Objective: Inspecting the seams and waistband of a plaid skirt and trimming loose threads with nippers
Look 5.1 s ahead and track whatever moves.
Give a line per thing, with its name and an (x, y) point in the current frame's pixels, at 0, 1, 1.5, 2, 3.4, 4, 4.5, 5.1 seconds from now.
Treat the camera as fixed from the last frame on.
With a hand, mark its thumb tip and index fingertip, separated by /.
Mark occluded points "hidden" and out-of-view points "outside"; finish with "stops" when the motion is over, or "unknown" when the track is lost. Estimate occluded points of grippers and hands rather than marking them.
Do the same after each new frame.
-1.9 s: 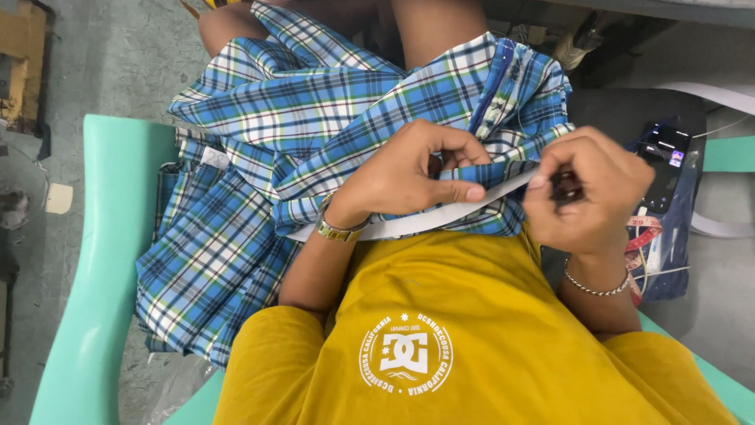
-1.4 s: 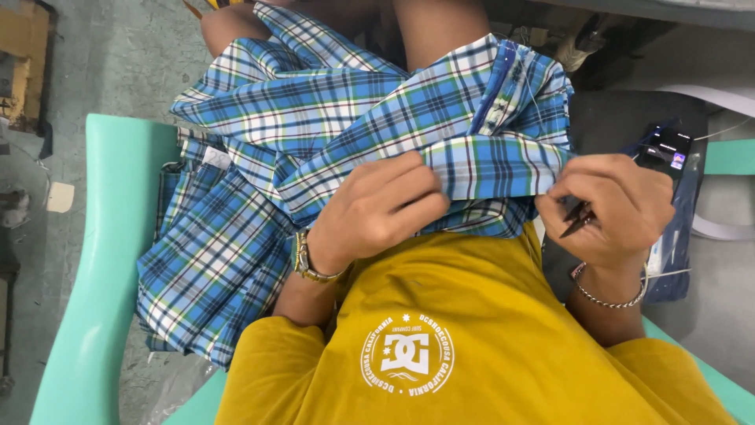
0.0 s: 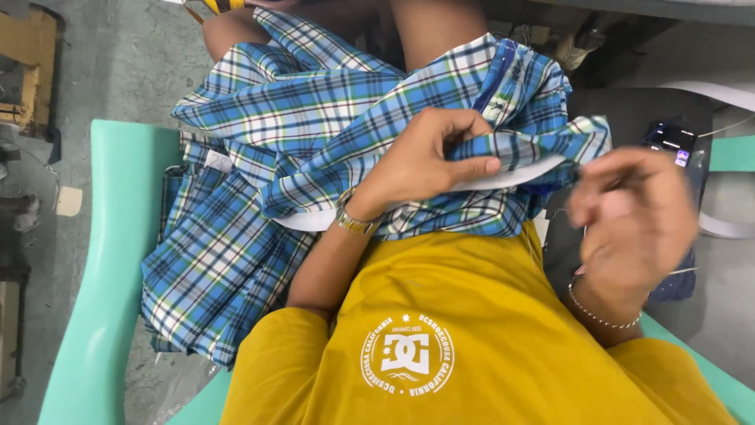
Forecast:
dark red thread nippers: hidden (514, 163) (515, 160) (516, 159) (517, 164) (530, 165) (527, 165) (523, 165)
left hand: (505, 162)/(478, 162) (491, 160)/(491, 145) (488, 152)/(497, 138) (487, 153)/(496, 139) (488, 168)/(494, 150) (487, 154)/(500, 146) (486, 158)/(498, 150) (489, 160)/(503, 145)
right hand: (606, 185)/(590, 167) (500, 155)/(503, 151) (506, 154)/(506, 150) (505, 152)/(504, 149) (492, 143)/(492, 147) (499, 145)/(503, 148) (533, 145)/(521, 157) (504, 144)/(502, 147)

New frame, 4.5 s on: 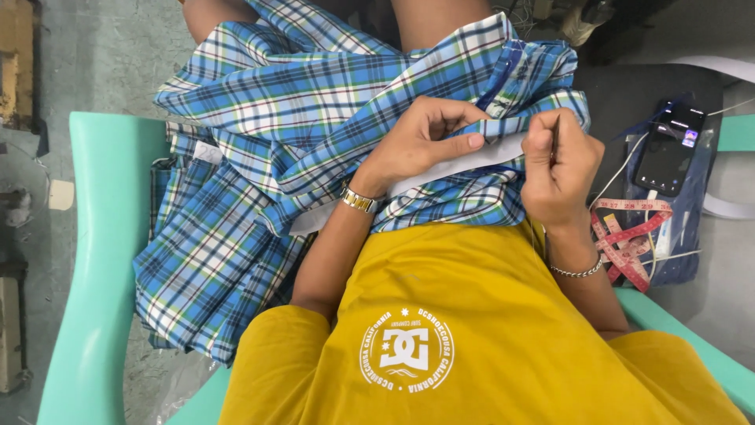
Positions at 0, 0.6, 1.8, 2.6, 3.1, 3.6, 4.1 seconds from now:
left hand: (490, 143)/(503, 134) (494, 145)/(508, 129) (492, 138)/(509, 125) (495, 130)/(507, 125) (492, 128)/(504, 121) (488, 122)/(495, 135) (495, 124)/(505, 126)
right hand: (540, 128)/(527, 141) (509, 128)/(506, 130) (514, 124)/(513, 131) (505, 123)/(501, 127) (515, 125)/(517, 136) (518, 121)/(520, 127) (515, 117)/(513, 126)

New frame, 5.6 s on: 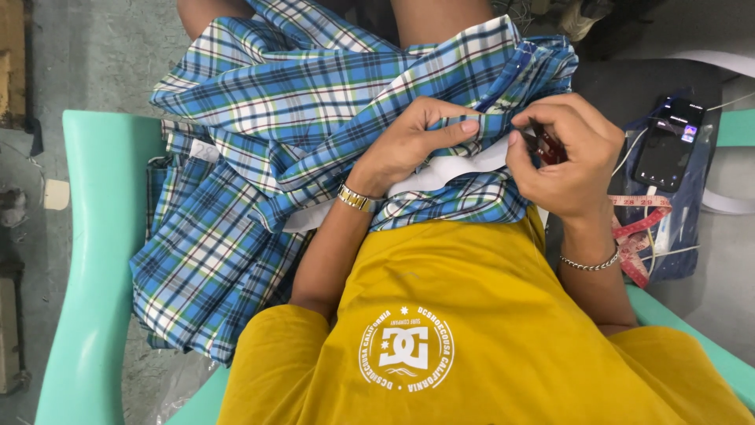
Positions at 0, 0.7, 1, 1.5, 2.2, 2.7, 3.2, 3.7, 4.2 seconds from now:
blue plaid skirt with white waistband lining: (359, 100) (362, 98) (366, 86) (368, 94) (364, 98) stops
dark red thread nippers: (547, 145) (570, 133) (565, 143) (578, 137) (547, 151) (555, 144) (554, 144) (548, 142) (555, 142)
left hand: (483, 121)/(458, 148) (473, 125)/(457, 150) (442, 127)/(457, 122) (519, 142)/(517, 136) (514, 130)/(521, 134) (506, 119)/(514, 123) stops
right hand: (512, 125)/(517, 120) (534, 113)/(543, 118) (527, 134)/(532, 134) (536, 125)/(537, 120) (521, 125)/(523, 127) (526, 120)/(529, 127) (528, 117)/(543, 131) (516, 116)/(524, 115) (531, 125)/(533, 124)

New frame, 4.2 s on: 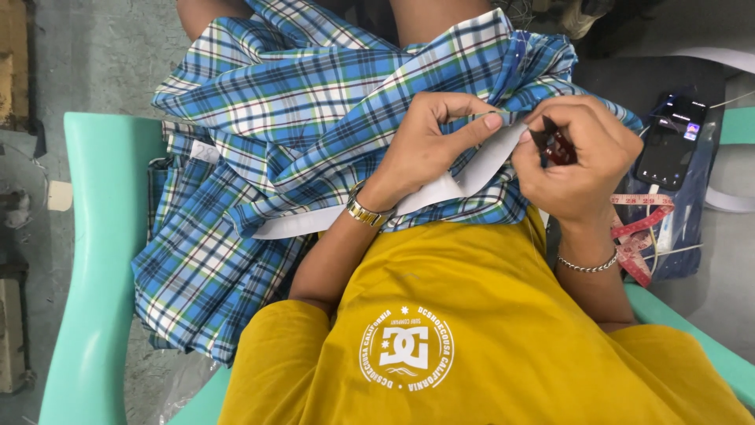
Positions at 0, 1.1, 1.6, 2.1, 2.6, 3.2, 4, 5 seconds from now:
blue plaid skirt with white waistband lining: (360, 99) (359, 99) (358, 98) (360, 98) (357, 99) (342, 94) (357, 100) (356, 100)
dark red thread nippers: (554, 143) (546, 143) (573, 141) (548, 145) (580, 142) (653, 116) (572, 133) (730, 109)
left hand: (503, 118)/(510, 128) (508, 122)/(514, 130) (502, 118)/(507, 127) (508, 121)/(516, 125) (504, 117)/(509, 124) (483, 101)/(478, 124) (490, 128)/(500, 137) (485, 117)/(485, 139)
right hand: (530, 126)/(532, 124) (520, 118)/(526, 121) (538, 116)/(541, 130) (525, 117)/(525, 122) (549, 120)/(557, 123) (632, 93)/(620, 94) (522, 116)/(532, 109) (698, 78)/(686, 80)

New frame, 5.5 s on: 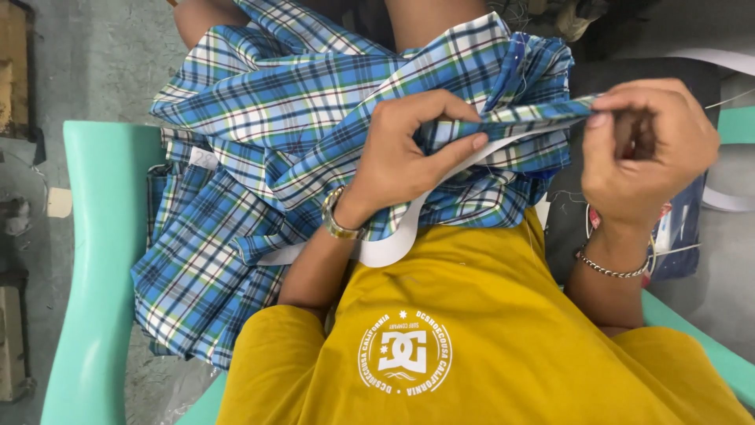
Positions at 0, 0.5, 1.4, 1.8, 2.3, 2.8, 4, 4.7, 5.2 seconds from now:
dark red thread nippers: (634, 136) (612, 192) (570, 181) (574, 170) (591, 168) (575, 171) (612, 162) (593, 169) (597, 168)
left hand: (486, 134)/(480, 130) (487, 163)/(483, 173) (508, 192)/(480, 183) (505, 194)/(478, 186) (484, 143)/(481, 160) (482, 144)/(479, 159) (486, 156)/(468, 160) (490, 170)/(469, 161) (489, 172)/(468, 160)
right hand: (595, 103)/(595, 107) (550, 172)/(554, 153) (526, 145)/(514, 157) (546, 142)/(533, 162) (542, 145)/(550, 141) (544, 151)/(549, 152) (564, 143)/(579, 145) (553, 154)/(564, 146) (564, 153)/(573, 151)

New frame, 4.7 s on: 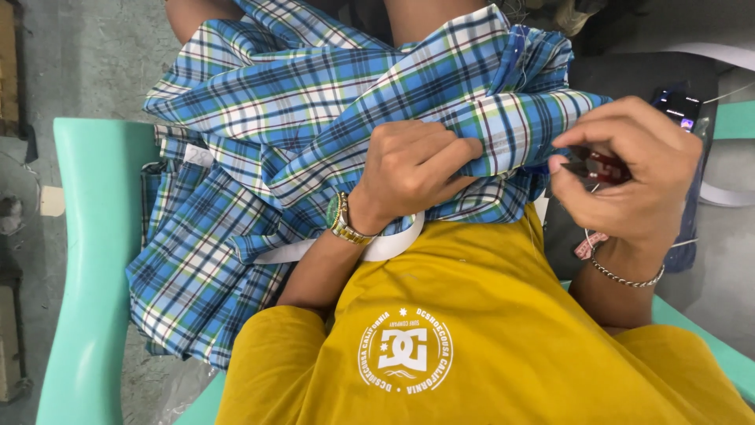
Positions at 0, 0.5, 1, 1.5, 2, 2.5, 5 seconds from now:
blue plaid skirt with white waistband lining: (356, 103) (356, 103) (356, 103) (357, 103) (355, 100) (355, 100) (316, 112)
dark red thread nippers: (593, 165) (598, 164) (623, 164) (576, 164) (667, 155) (597, 155) hidden
left hand: (490, 167)/(468, 158) (490, 170)/(467, 157) (487, 166)/(464, 158) (484, 163)/(460, 155) (472, 152)/(444, 151) (465, 147)/(438, 152) outside
right hand: (553, 150)/(564, 142) (564, 149)/(574, 148) (579, 151)/(588, 154) (537, 136)/(543, 143) (609, 128)/(624, 129) (564, 134)/(569, 134) (412, 124)/(364, 94)

